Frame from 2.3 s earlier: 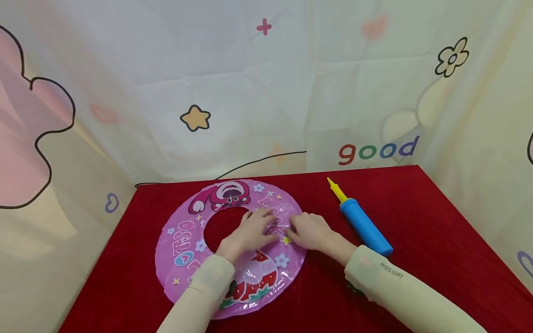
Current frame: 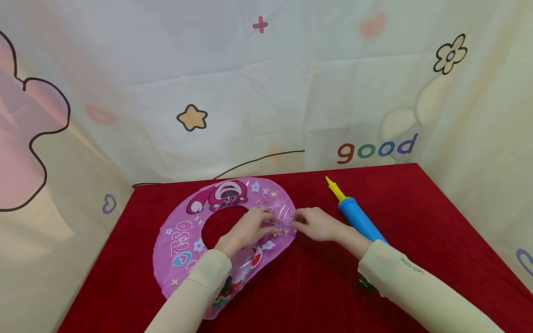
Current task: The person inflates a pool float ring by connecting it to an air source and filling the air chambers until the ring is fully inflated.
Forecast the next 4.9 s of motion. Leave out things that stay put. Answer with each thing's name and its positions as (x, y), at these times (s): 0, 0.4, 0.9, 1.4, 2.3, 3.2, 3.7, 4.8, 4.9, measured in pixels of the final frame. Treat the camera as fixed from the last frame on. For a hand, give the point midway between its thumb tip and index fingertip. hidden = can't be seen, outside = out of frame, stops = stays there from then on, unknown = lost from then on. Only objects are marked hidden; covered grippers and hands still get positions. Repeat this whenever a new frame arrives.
pink inflatable swim ring: (225, 200) (222, 200) (218, 200) stops
blue and yellow hand pump: (356, 216) (356, 216) (355, 217) (355, 215) (334, 213) (328, 221) (328, 221) stops
left hand: (281, 223) (278, 224) (273, 222) (267, 219) stops
right hand: (293, 220) (323, 208) (351, 213) (351, 213) (331, 212) (325, 217) stops

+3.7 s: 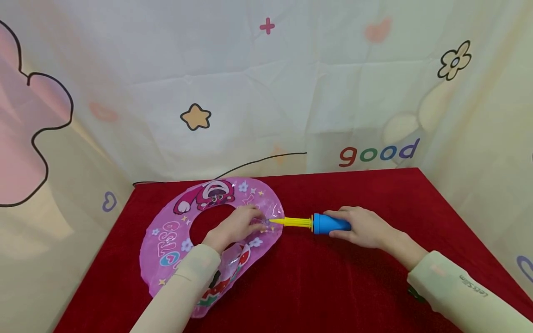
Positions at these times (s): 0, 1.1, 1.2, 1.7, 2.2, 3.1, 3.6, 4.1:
blue and yellow hand pump: (330, 224) (327, 225) (326, 226) (328, 224) (327, 224) (322, 223) (324, 222) (318, 221)
right hand: (326, 220) (325, 223) (324, 222) (325, 222) (324, 221) (319, 219) (321, 218) (314, 216)

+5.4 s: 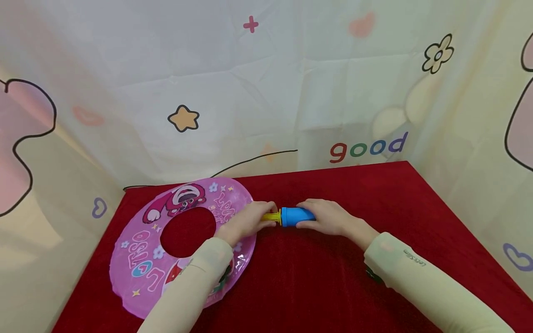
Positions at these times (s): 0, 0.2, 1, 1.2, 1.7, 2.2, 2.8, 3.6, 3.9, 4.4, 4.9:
blue and yellow hand pump: (297, 217) (299, 215) (326, 211) (325, 210) (301, 209) (306, 208) (315, 206) (303, 208) (319, 203) (313, 203) (290, 208)
left hand: (279, 216) (279, 215) (270, 214) (270, 212) (273, 209) (269, 210) (267, 209) (272, 209) (265, 207) (265, 204) (270, 208)
right hand: (298, 213) (301, 212) (327, 208) (323, 207) (301, 206) (307, 205) (316, 202) (306, 204) (321, 201) (314, 200) (292, 204)

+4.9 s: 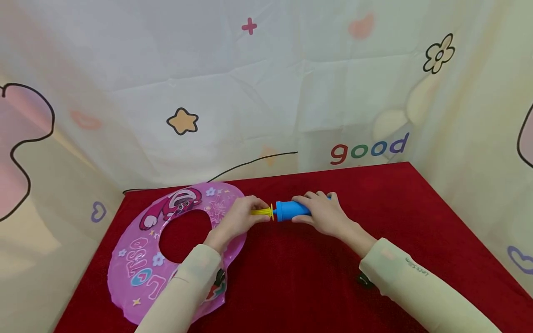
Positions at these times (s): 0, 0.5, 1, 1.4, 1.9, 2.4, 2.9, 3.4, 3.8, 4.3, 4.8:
blue and yellow hand pump: (291, 210) (315, 205) (311, 204) (291, 207) (313, 202) (319, 200) (294, 202) (309, 201) (323, 200) (302, 199) (290, 205)
left hand: (272, 210) (267, 209) (266, 207) (269, 207) (263, 206) (263, 204) (269, 204) (264, 206) (257, 206) (267, 205) (268, 206)
right hand: (294, 206) (317, 202) (311, 201) (292, 203) (314, 200) (319, 197) (296, 199) (311, 198) (323, 196) (303, 197) (293, 202)

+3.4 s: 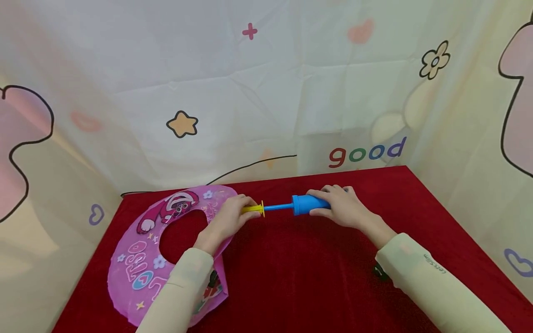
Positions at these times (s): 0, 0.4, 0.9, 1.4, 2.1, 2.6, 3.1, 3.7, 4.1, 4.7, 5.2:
blue and yellow hand pump: (308, 203) (322, 202) (301, 202) (290, 208) (324, 198) (302, 205) (297, 207) (322, 202) (305, 206) (297, 212) (328, 205)
right hand: (310, 201) (321, 199) (302, 199) (292, 205) (322, 197) (302, 201) (300, 202) (322, 200) (305, 202) (298, 207) (327, 202)

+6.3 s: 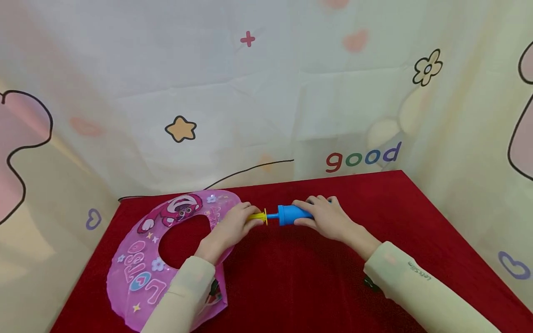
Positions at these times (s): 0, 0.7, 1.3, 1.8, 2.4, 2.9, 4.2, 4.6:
blue and yellow hand pump: (293, 214) (309, 204) (286, 212) (308, 211) (302, 212) (284, 212) (299, 208) (288, 209)
left hand: (266, 216) (258, 212) (268, 215) (253, 215) (259, 216) (268, 214) (255, 213) (262, 211)
right hand: (295, 209) (309, 201) (289, 209) (309, 207) (302, 208) (287, 207) (299, 204) (289, 205)

